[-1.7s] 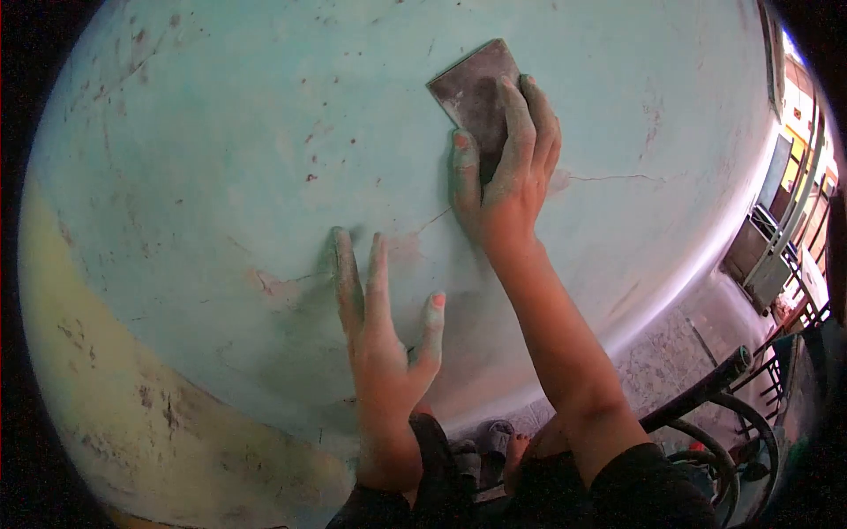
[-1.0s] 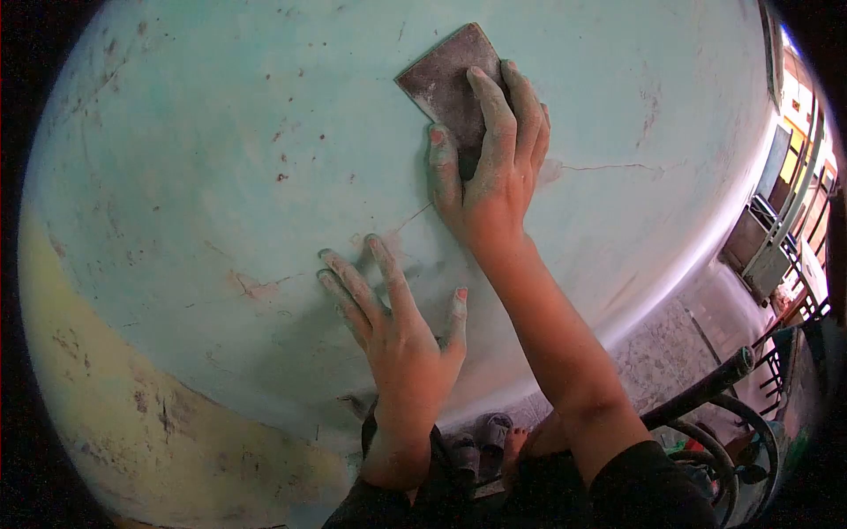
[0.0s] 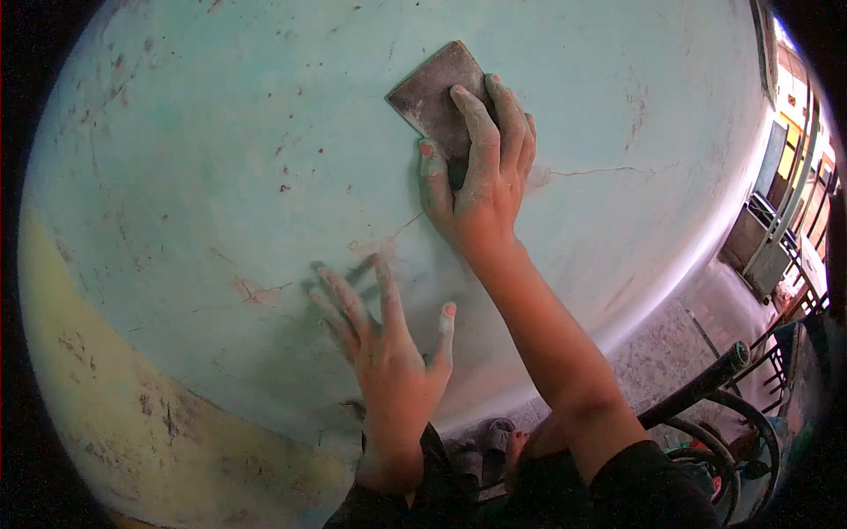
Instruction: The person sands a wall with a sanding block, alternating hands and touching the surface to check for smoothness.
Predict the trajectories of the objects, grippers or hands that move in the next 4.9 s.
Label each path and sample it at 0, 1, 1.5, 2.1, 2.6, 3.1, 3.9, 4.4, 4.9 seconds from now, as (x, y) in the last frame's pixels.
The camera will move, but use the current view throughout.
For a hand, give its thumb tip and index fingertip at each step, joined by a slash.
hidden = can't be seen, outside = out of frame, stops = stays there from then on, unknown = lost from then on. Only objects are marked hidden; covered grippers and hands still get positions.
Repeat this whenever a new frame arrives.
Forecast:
left hand: (448, 311)/(378, 256) (435, 287)/(366, 233) unknown

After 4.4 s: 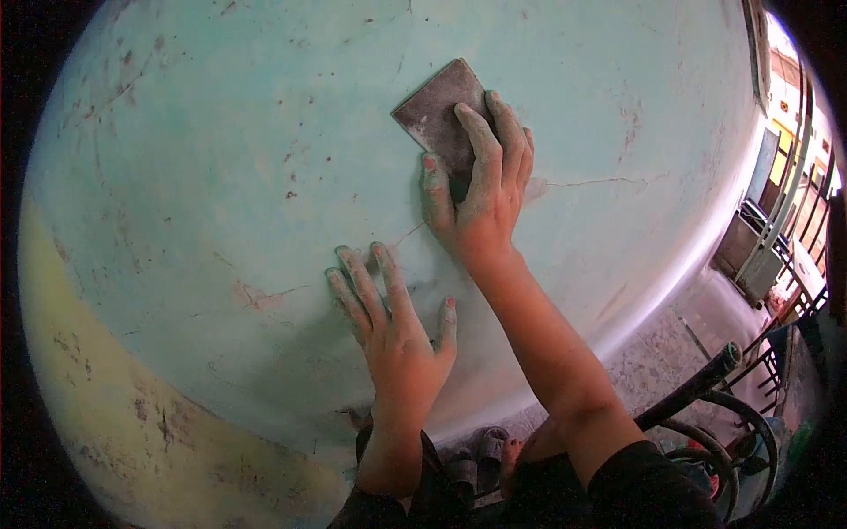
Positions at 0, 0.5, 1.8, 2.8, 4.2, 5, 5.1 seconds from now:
dark brown folded sandpaper pad: (447, 123) (447, 123) (455, 123) (501, 124) (299, 274) (286, 193) (272, 147)
right hand: (437, 159)/(468, 109) (438, 158)/(469, 108) (430, 157)/(497, 92) (570, 106)/(523, 121) (526, 147)/(512, 151) (481, 153)/(494, 96) (484, 154)/(497, 98)

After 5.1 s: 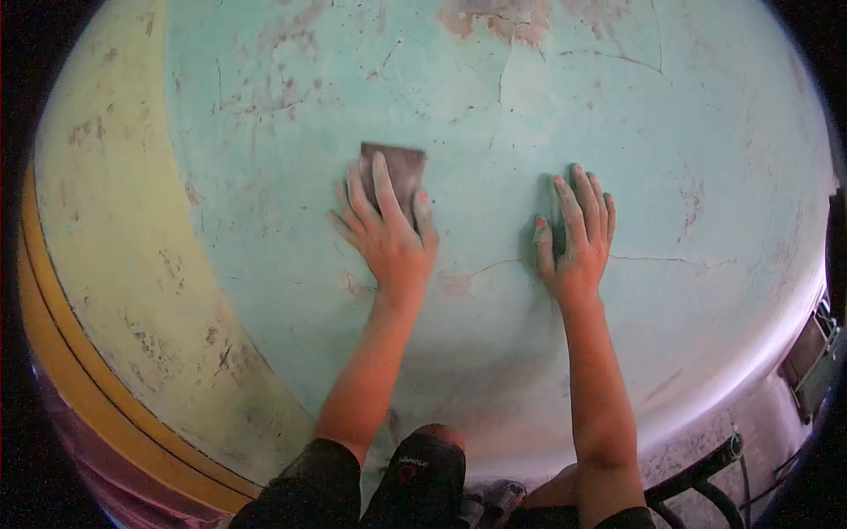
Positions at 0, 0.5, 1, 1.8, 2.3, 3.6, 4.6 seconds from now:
dark brown folded sandpaper pad: (393, 184) (402, 163) (420, 188) (339, 172) (317, 182) (422, 153) (322, 155)
left hand: (422, 195)/(378, 158) (430, 176)/(374, 142) (434, 208)/(391, 164) (355, 186)/(307, 154) (341, 197)/(291, 171) (443, 180)/(404, 129) (362, 163)/(305, 136)
right hand: (549, 221)/(559, 177) (554, 232)/(563, 189) (563, 230)/(573, 186) (563, 234)/(569, 192) (563, 231)/(568, 192) (564, 231)/(567, 193) (563, 235)/(566, 199)

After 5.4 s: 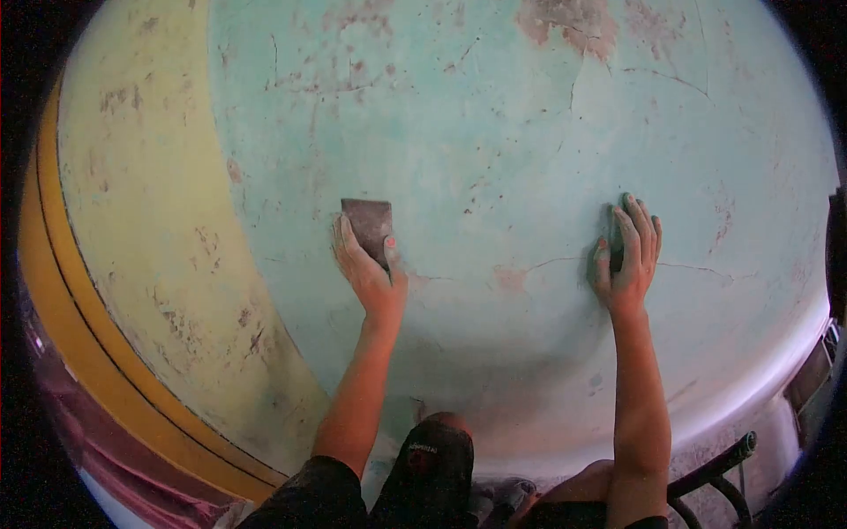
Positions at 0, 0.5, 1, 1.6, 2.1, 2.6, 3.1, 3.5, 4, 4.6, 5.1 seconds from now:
dark brown folded sandpaper pad: (368, 231) (363, 275) (358, 280) (345, 241) (347, 198) (410, 175) (427, 102) (459, 134) (498, 175) (493, 192) (492, 180)
left hand: (393, 240)/(345, 219) (386, 282)/(340, 264) (380, 292)/(338, 275) (367, 245)/(322, 229) (371, 210)/(324, 191) (424, 190)/(373, 154) (444, 123)/(393, 79) unknown

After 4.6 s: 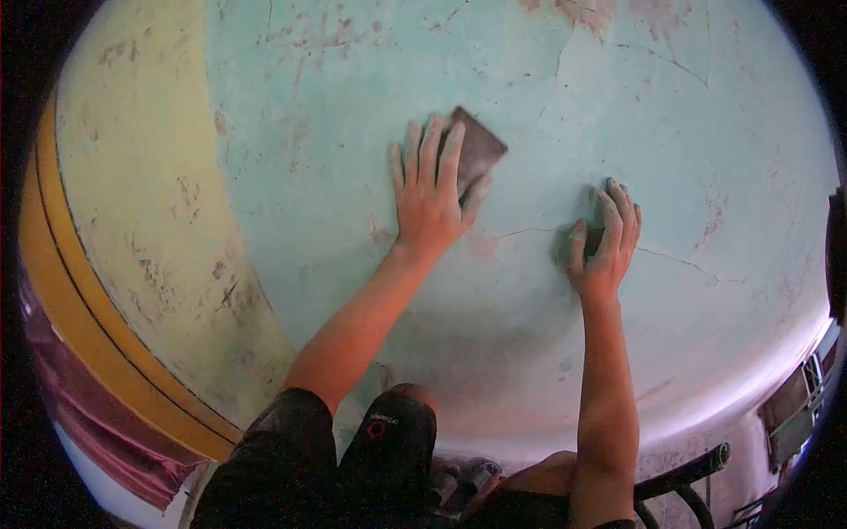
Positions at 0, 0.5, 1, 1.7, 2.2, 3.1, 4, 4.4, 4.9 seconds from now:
dark brown folded sandpaper pad: (468, 152) (469, 140) (436, 241) (457, 222) (581, 166) (609, 159) (577, 144) (549, 161) (537, 160)
left hand: (486, 180)/(454, 127) (489, 176)/(459, 126) (459, 280)/(399, 220) (471, 251)/(422, 209) (437, 260)/(400, 230) (432, 253)/(397, 221) (435, 262)/(398, 223) (436, 264)/(401, 224) (437, 266)/(405, 229)
right hand: (589, 224)/(602, 191) (588, 226)/(602, 192) (579, 219)/(604, 177) (486, 302)/(497, 182) (606, 205)/(623, 149) (578, 178)/(632, 152) (558, 166)/(603, 130) (537, 183)/(575, 145) (521, 187)/(558, 148)

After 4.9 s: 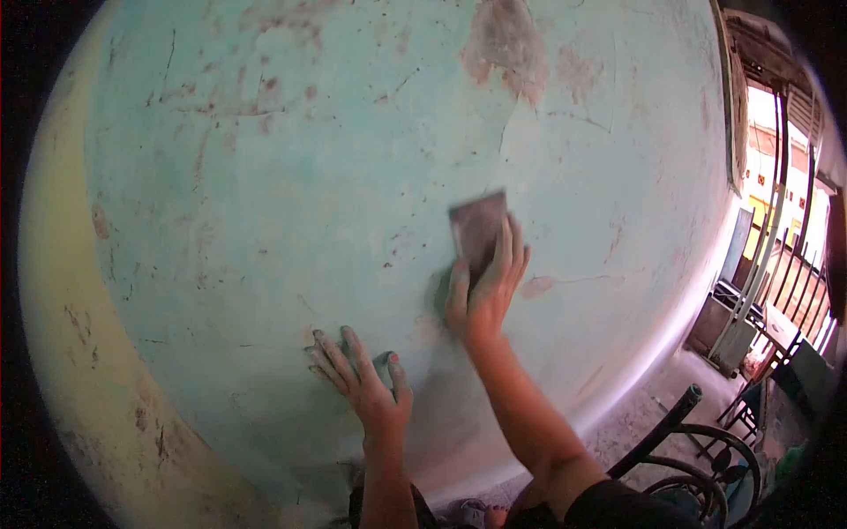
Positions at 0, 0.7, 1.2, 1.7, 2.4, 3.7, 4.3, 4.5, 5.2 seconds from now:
dark brown folded sandpaper pad: (479, 235) (477, 181) (479, 207) (428, 256) (472, 239) (622, 215) (642, 213) (646, 211) (620, 213)
left hand: (388, 358)/(345, 330) (392, 359)/(344, 332) (389, 357)/(346, 332) (400, 353)/(344, 330) (398, 354)/(347, 330) (395, 386)/(352, 358) (336, 389)/(357, 338) (340, 380)/(363, 334) (371, 379)/(377, 332)
right hand: (462, 263)/(502, 222) (459, 212)/(485, 161) (473, 239)/(490, 199) (430, 287)/(443, 242) (465, 267)/(497, 224) (667, 228)/(634, 197) (684, 241)/(658, 196) (671, 223)/(650, 188) (666, 233)/(631, 192)

